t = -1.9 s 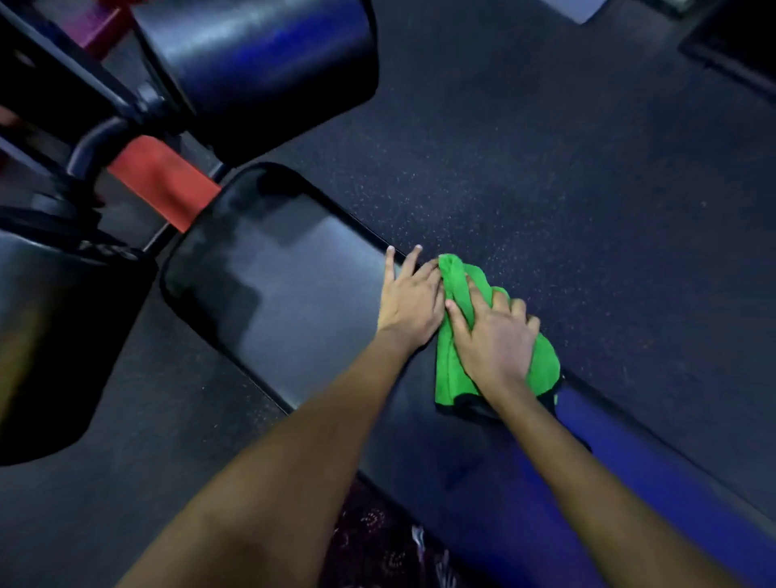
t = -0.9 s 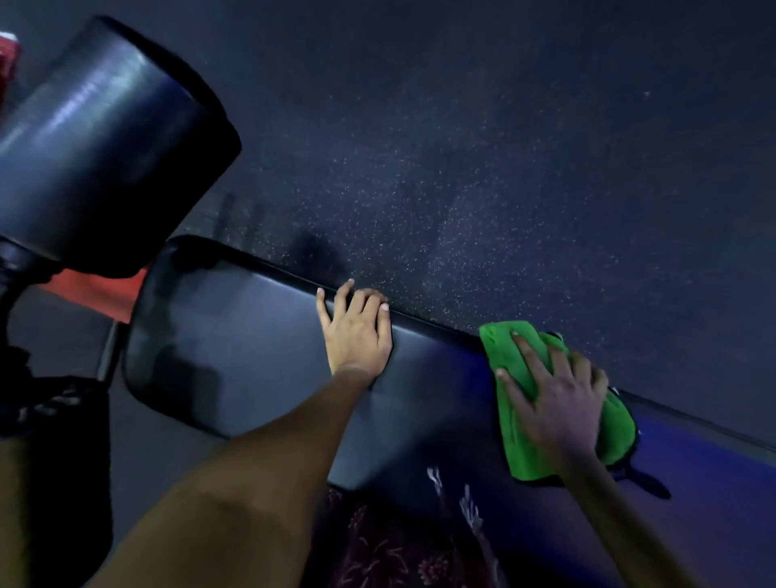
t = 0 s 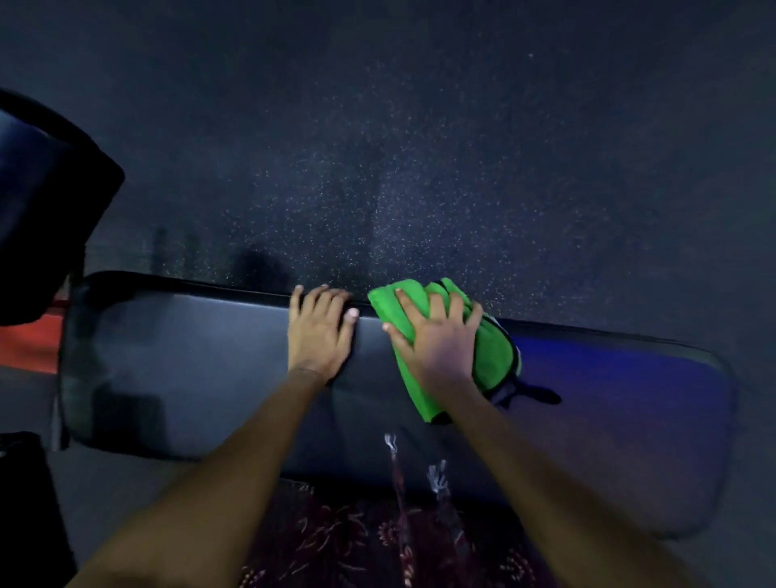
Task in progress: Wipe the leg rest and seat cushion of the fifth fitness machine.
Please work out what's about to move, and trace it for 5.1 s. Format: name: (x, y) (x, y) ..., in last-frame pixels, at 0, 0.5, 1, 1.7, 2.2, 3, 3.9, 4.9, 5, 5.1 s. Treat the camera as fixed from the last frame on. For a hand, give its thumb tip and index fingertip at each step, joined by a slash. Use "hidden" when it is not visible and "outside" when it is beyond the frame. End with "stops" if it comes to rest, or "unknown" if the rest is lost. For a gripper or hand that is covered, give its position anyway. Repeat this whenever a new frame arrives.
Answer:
green towel with black trim: (446, 347) (527, 360) (585, 370) (630, 377) (703, 396) (723, 491) (708, 494) outside outside outside
left hand: (350, 306)/(343, 298) (442, 338)/(418, 309) (441, 328)/(420, 310) (561, 350)/(533, 339) (677, 374)/(635, 339) (701, 420)/(713, 384) (702, 416)/(720, 379) outside/(717, 563) outside outside
right hand: (389, 327)/(404, 302) (466, 330)/(478, 302) (520, 342)/(546, 308) (572, 341)/(573, 315) (676, 345)/(683, 323) (731, 439)/(740, 418) (704, 457)/(727, 431) (721, 566)/(712, 525) outside/(744, 567) outside

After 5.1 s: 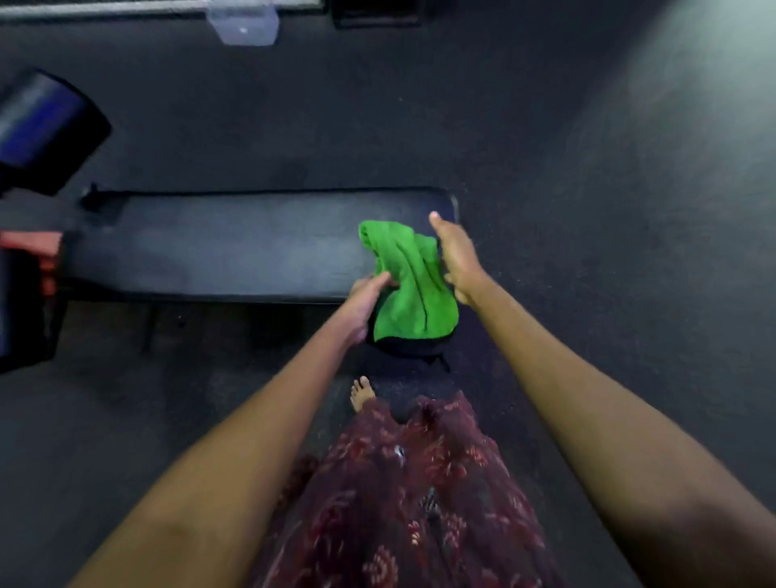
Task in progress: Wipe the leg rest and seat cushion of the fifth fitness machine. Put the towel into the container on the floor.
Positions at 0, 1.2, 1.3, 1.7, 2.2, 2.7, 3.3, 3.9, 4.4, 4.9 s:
green towel with black trim: (411, 286) (241, 110) (254, 107) (463, 195) (657, 80) outside outside outside outside outside
left hand: (399, 287)/(408, 284) (137, 70)/(140, 69) (143, 65)/(145, 62) (381, 161)/(361, 135) (608, 32)/(573, 21) outside outside outside outside outside
right hand: (423, 209)/(424, 228) (279, 98)/(284, 52) (294, 97)/(299, 48) (523, 195)/(526, 136) (710, 77)/(722, 24) outside outside outside outside outside

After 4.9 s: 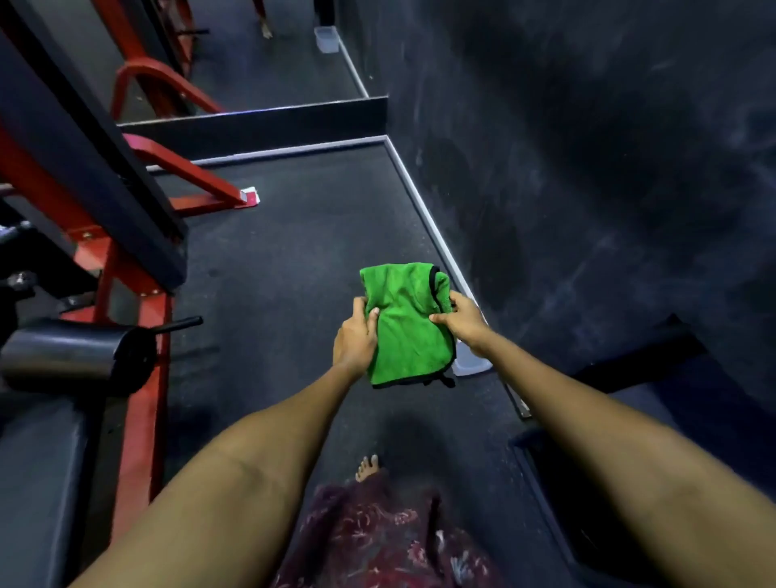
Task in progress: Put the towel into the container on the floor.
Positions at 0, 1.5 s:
green towel with black trim: (407, 323) (479, 318)
left hand: (373, 307)/(367, 304) (475, 330)/(468, 318)
right hand: (433, 322)/(433, 300) (495, 320)/(491, 311)

